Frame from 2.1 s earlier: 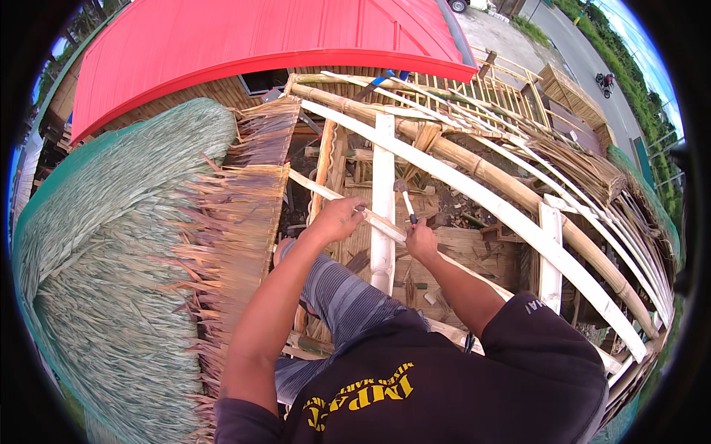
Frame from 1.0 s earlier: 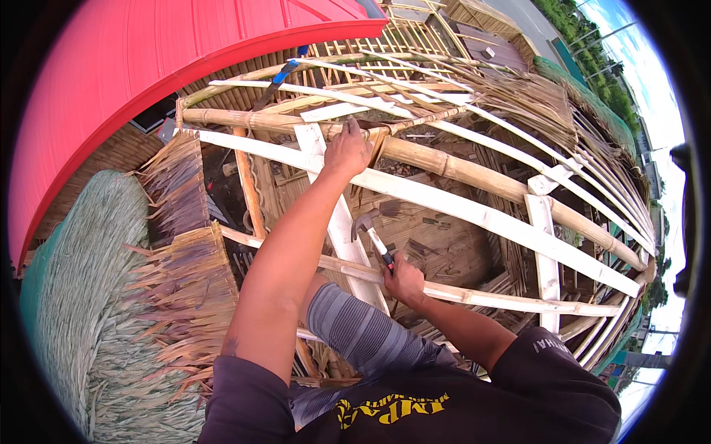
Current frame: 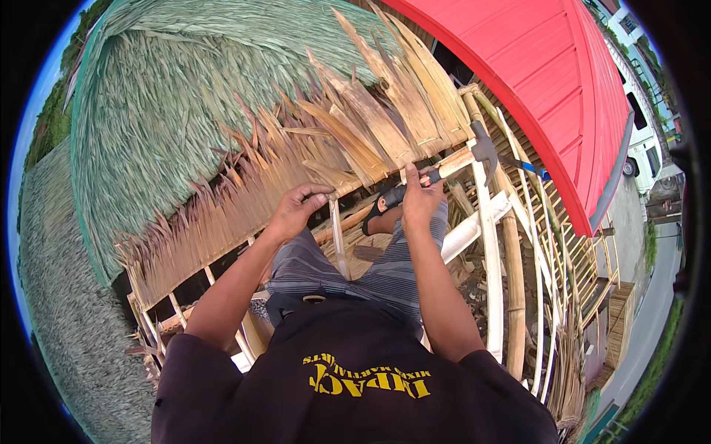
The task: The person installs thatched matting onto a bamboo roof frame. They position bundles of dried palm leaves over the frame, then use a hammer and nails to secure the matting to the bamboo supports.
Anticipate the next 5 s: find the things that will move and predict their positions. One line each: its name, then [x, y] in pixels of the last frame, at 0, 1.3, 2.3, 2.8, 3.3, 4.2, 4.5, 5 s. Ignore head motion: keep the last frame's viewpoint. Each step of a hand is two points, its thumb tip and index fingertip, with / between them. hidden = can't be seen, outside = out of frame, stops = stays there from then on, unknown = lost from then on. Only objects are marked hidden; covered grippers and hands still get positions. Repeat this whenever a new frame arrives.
claw hammer: [450, 166] [334, 180] [450, 108] [448, 128] [448, 126] [490, 212] [495, 279] [496, 259]
short palm thatch panel: [383, 120] [271, 196] [416, 103] [412, 119] [411, 121] [434, 100] stops
left hand: [326, 197]/[331, 191] [252, 303]/[252, 295] [396, 141]/[397, 142] [397, 152]/[396, 151] [392, 153]/[392, 151] [404, 184]/[404, 185] [458, 204]/[455, 204] [468, 176]/[464, 178]
right hand: [411, 164]/[421, 170] [312, 202]/[319, 200] [434, 119]/[438, 119] [433, 132]/[436, 135] [432, 133]/[436, 137] [480, 230]/[488, 226] [479, 286]/[488, 288] [478, 270]/[483, 272]

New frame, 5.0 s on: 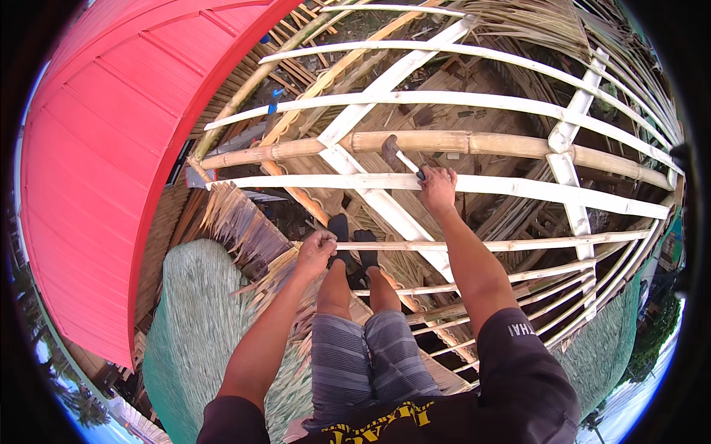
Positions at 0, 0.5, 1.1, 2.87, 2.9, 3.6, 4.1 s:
claw hammer: [408, 163] [403, 159] [284, 240] [238, 395] [242, 390] [258, 373] hidden
left hand: [333, 241]/[334, 240] [303, 227]/[304, 226] [225, 357]/[232, 349] [182, 328]/[192, 308] [185, 330]/[194, 308] [252, 241]/[270, 227] [610, 125]/[589, 112]
right hand: [421, 182]/[423, 174] [414, 191]/[421, 179] [323, 275]/[338, 251] [254, 366]/[255, 353] [259, 362]/[261, 352] [270, 327]/[256, 296] [612, 129]/[594, 126]

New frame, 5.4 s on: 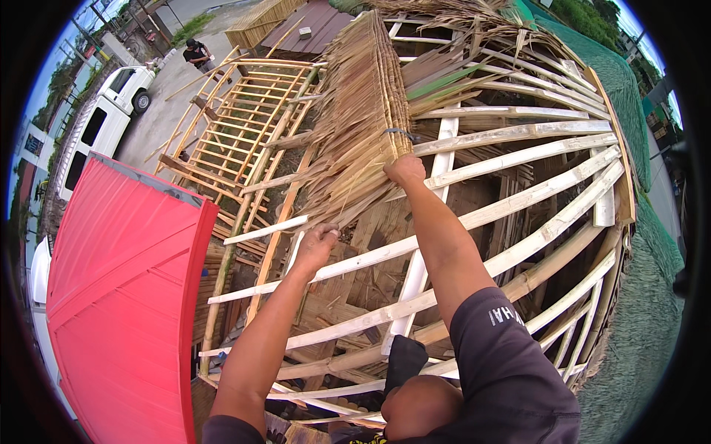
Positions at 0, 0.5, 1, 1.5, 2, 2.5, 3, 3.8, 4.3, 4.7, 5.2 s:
bundle of long palm thatch panels: [361, 111] [365, 113] [353, 106] [351, 135] [341, 152] [349, 144] [355, 147] [353, 185] [343, 177] [321, 274] [280, 311]
left hand: [335, 232]/[336, 228] [343, 253]/[345, 250] [351, 190]/[347, 182] [365, 247]/[341, 212] [337, 253]/[323, 227] [352, 245]/[332, 223] [357, 282]/[341, 263] [359, 322]/[336, 295] [313, 370]/[303, 333] [251, 381]/[240, 350] [286, 387]/[263, 358]
right hand: [387, 167]/[408, 162] [390, 166]/[395, 170] [366, 195]/[388, 202] [357, 284]/[364, 273] [335, 227]/[347, 209] [342, 194]/[363, 201] [349, 226]/[367, 232] [350, 281]/[363, 282] [298, 304]/[318, 310] [261, 443]/[268, 437] outside

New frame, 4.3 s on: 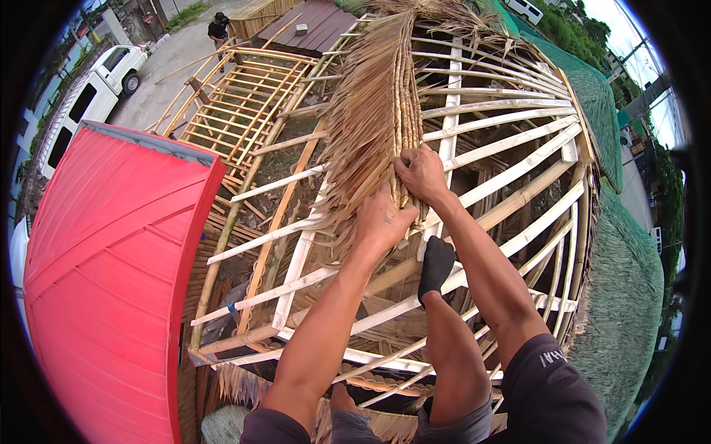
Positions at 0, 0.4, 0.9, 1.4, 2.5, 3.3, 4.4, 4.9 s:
bundle of long palm thatch panels: [380, 122] [351, 206] [302, 249] [298, 273] [279, 303] [427, 332] [508, 231] [500, 237]
left hand: [410, 209]/[392, 189] [312, 274]/[298, 246] [329, 304]/[305, 274] [329, 348]/[311, 333] [296, 397]/[264, 389] [281, 415]/[275, 423] [498, 245]/[509, 210] [469, 285]/[473, 259]
right hand: [392, 161]/[404, 170] [303, 377]/[311, 368] [289, 421]/[280, 412] [319, 212]/[329, 198] [275, 284]/[287, 292] [532, 421]/[503, 422] [530, 242]/[557, 236] [526, 260]/[551, 244]

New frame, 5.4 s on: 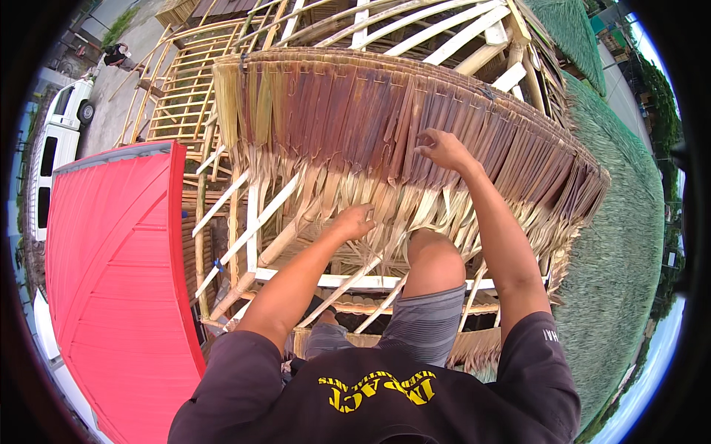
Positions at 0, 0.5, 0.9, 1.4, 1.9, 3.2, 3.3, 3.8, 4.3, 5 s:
bundle of long palm thatch panels: [405, 133] [405, 133] [405, 133] [405, 133] [405, 133] [336, 128] [335, 128] [337, 126] [394, 134] [453, 153]
machete with blue handle: [220, 266] [220, 266] [220, 266] [222, 280] [193, 270] [270, 64] [272, 65] [284, 68] [388, 68] [509, 119]
left hand: [373, 224]/[371, 206] [290, 287]/[284, 280] [272, 297]/[274, 294] [275, 317]/[275, 314] [251, 298]/[250, 294] [370, 135]/[338, 102] [370, 141]/[344, 106] [369, 140]/[346, 108] [362, 132]/[347, 104] [453, 133]/[453, 99]
right hand: [419, 151]/[422, 136] [267, 242]/[265, 231] [238, 274]/[241, 264] [230, 271]/[223, 259] [203, 246]/[214, 251] [294, 71]/[293, 62] [295, 71]/[293, 61] [298, 70]/[305, 64] [432, 85]/[433, 73] [531, 135]/[535, 129]

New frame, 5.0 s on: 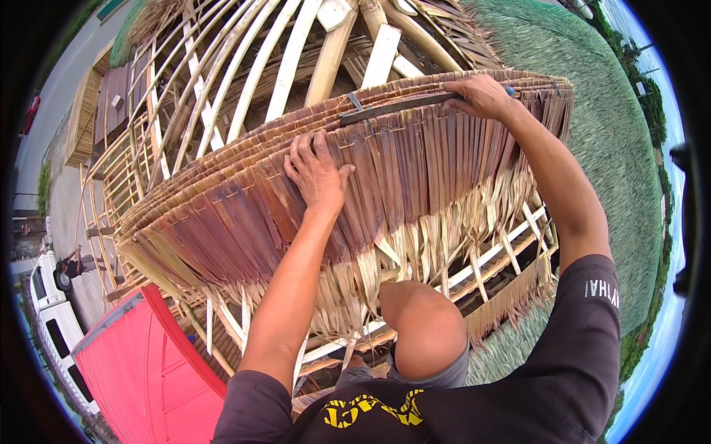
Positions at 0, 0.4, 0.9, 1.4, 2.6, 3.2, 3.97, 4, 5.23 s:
bundle of long palm thatch panels: [367, 183] [367, 182] [384, 165] [415, 153] [394, 149] [243, 235] stops
machete with blue handle: [409, 104] [408, 104] [443, 81] [536, 102] [504, 100] [276, 181] [279, 296] [279, 294] [235, 390]
left hand: [350, 168]/[322, 133] [349, 165]/[322, 131] [369, 161]/[371, 123] [450, 132]/[462, 99] [443, 139]/[455, 123] [306, 269]/[305, 255] [320, 388]/[318, 384] [320, 389]/[318, 386] outside
right hand: [449, 103]/[450, 91] [446, 103]/[442, 90] [471, 108]/[479, 99] [527, 103]/[539, 102] [501, 93]/[521, 86] [328, 214]/[341, 204] [295, 275]/[285, 278] [295, 274]/[285, 277] [224, 382]/[224, 379]

